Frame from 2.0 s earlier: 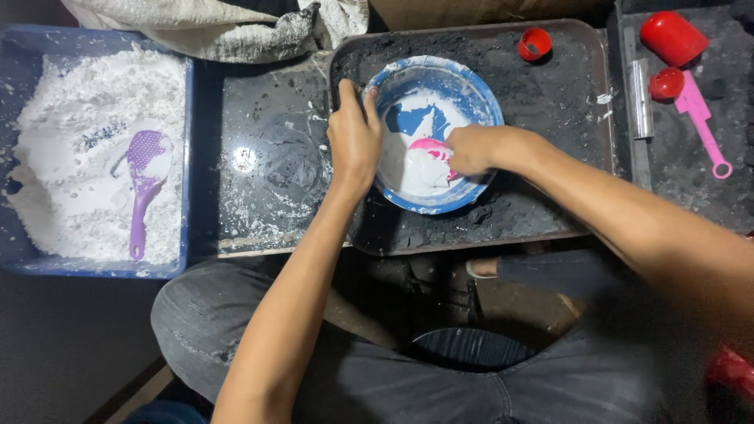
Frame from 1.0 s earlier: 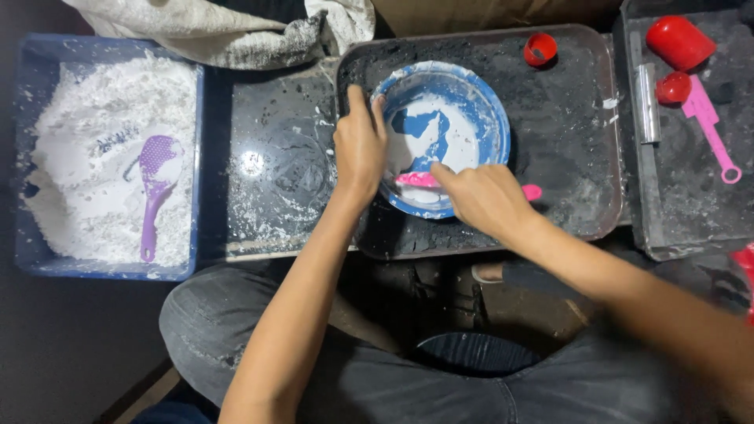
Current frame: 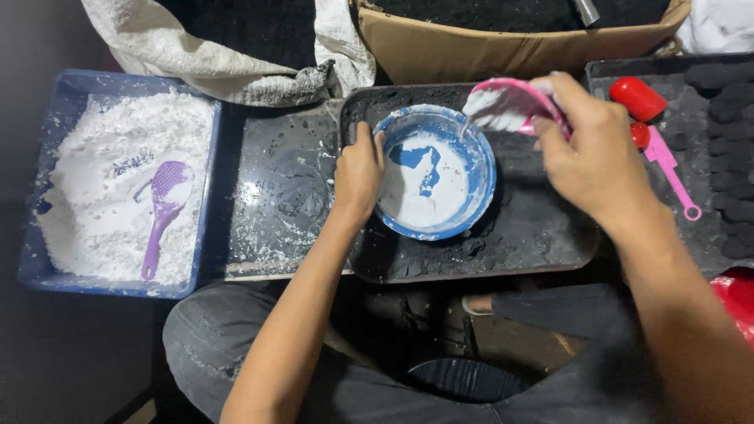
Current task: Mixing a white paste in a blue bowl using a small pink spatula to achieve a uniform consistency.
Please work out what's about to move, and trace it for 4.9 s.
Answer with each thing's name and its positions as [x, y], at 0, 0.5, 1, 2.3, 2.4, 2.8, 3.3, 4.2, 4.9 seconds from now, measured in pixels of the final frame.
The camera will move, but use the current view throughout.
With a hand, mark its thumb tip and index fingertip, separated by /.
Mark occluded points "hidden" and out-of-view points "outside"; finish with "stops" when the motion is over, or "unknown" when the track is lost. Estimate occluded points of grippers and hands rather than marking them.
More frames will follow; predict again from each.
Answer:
pink plastic spatula: [525, 104] [531, 88] [553, 82] [511, 83] [514, 88] [507, 86] [497, 113] [482, 137] [482, 142]
right hand: [542, 124]/[531, 111] [527, 102]/[564, 112] [520, 98]/[540, 86] [536, 98]/[534, 89] [540, 92]/[538, 92] [508, 82]/[504, 84] [517, 132]/[517, 126] [491, 152]/[497, 138] [499, 157]/[505, 157]

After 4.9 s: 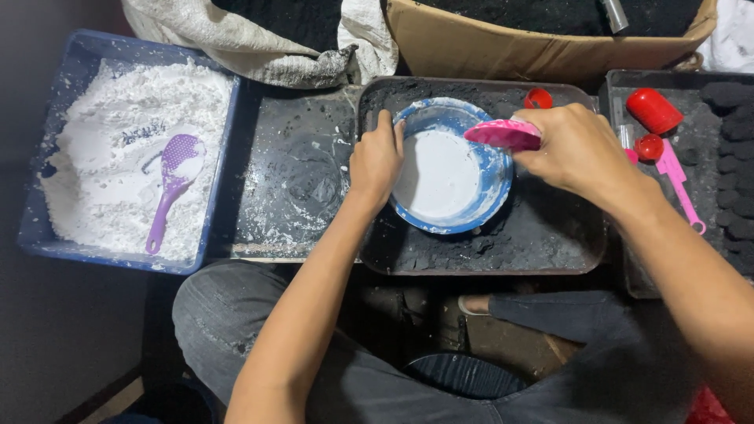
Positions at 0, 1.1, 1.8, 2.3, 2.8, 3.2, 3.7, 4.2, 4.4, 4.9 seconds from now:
pink plastic spatula: [509, 135] [502, 154] [501, 143] [491, 143] [476, 134] [477, 124] [467, 143] [452, 141] [449, 141] [436, 144]
right hand: [525, 152]/[531, 152] [486, 167]/[525, 157] [501, 163]/[499, 157] [499, 170]/[495, 146] [502, 144]/[494, 125] [506, 136]/[503, 128] [486, 146]/[488, 147] [466, 156]/[470, 159] [462, 148]/[466, 150] [448, 146]/[451, 150]

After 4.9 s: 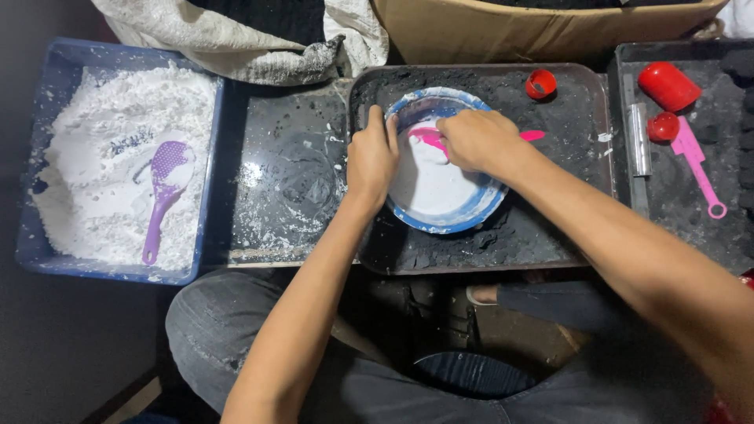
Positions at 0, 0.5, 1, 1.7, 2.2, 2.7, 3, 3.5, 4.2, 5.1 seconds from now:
pink plastic spatula: [432, 138] [414, 148] [418, 184] [483, 159] [492, 137] [509, 127] [516, 124] [521, 128] [526, 132] [530, 139]
right hand: [445, 140]/[448, 142] [426, 156]/[428, 155] [438, 188]/[425, 178] [500, 174]/[488, 154] [524, 148]/[502, 124] [548, 140]/[521, 105] [558, 139]/[529, 100] [561, 143]/[532, 109] [566, 148]/[538, 112] [558, 140]/[538, 117]

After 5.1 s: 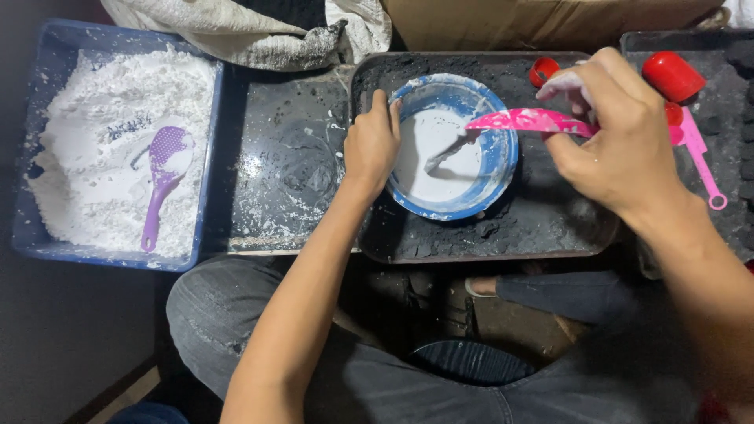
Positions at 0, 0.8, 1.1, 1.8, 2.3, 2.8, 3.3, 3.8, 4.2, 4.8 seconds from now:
pink plastic spatula: [537, 121] [525, 123] [524, 117] [507, 116] [441, 162] [442, 186] [432, 166] [432, 181] [432, 183] [430, 170]
right hand: [565, 122]/[546, 98] [544, 124]/[540, 83] [552, 110]/[542, 92] [529, 120]/[507, 79] [441, 162]/[456, 134] [448, 190]/[454, 182] [425, 181]/[439, 131] [433, 186]/[438, 158] [440, 185]/[441, 172] [432, 187]/[437, 151]

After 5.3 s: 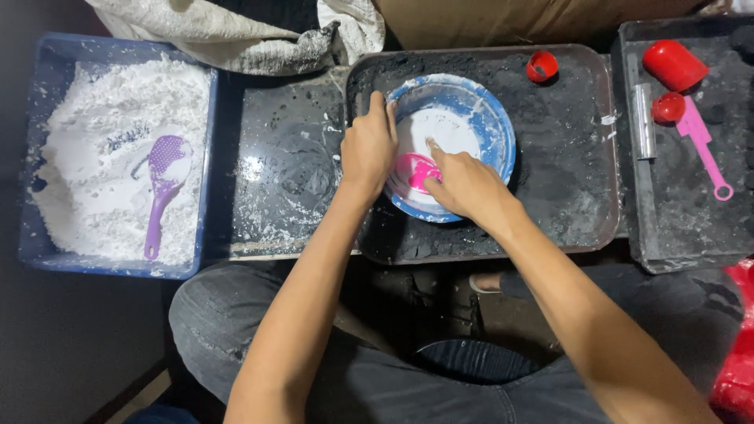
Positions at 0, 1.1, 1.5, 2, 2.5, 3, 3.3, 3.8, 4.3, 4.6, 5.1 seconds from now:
pink plastic spatula: [421, 173] [423, 185] [433, 189] [445, 161] [437, 168] stops
right hand: [426, 182]/[429, 152] [435, 191]/[436, 175] [446, 197]/[443, 178] [440, 178]/[451, 137] [431, 179]/[442, 142] [434, 177]/[442, 149] [431, 178]/[441, 154] stops

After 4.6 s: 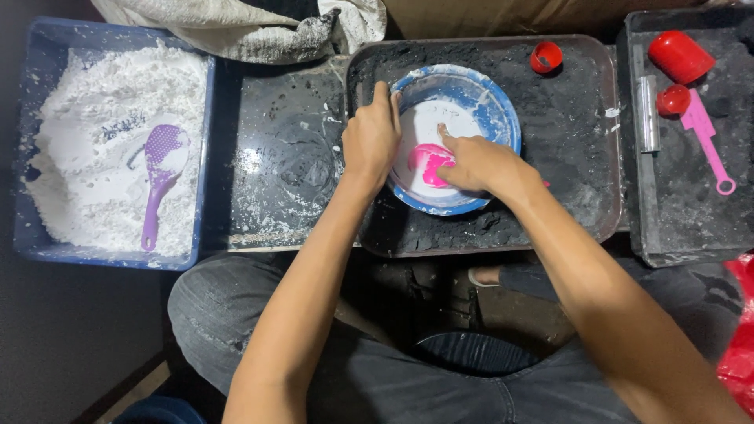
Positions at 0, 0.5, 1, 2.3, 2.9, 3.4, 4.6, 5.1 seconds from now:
pink plastic spatula: [435, 165] [435, 164] [440, 167] [454, 96] [426, 116] [439, 163] [516, 128] [517, 130]
right hand: [432, 172]/[440, 147] [433, 172]/[442, 149] [448, 171]/[449, 149] [468, 128]/[468, 129] [435, 125]/[444, 136] [473, 169]/[462, 150] [521, 137]/[533, 136] [512, 139]/[523, 142]

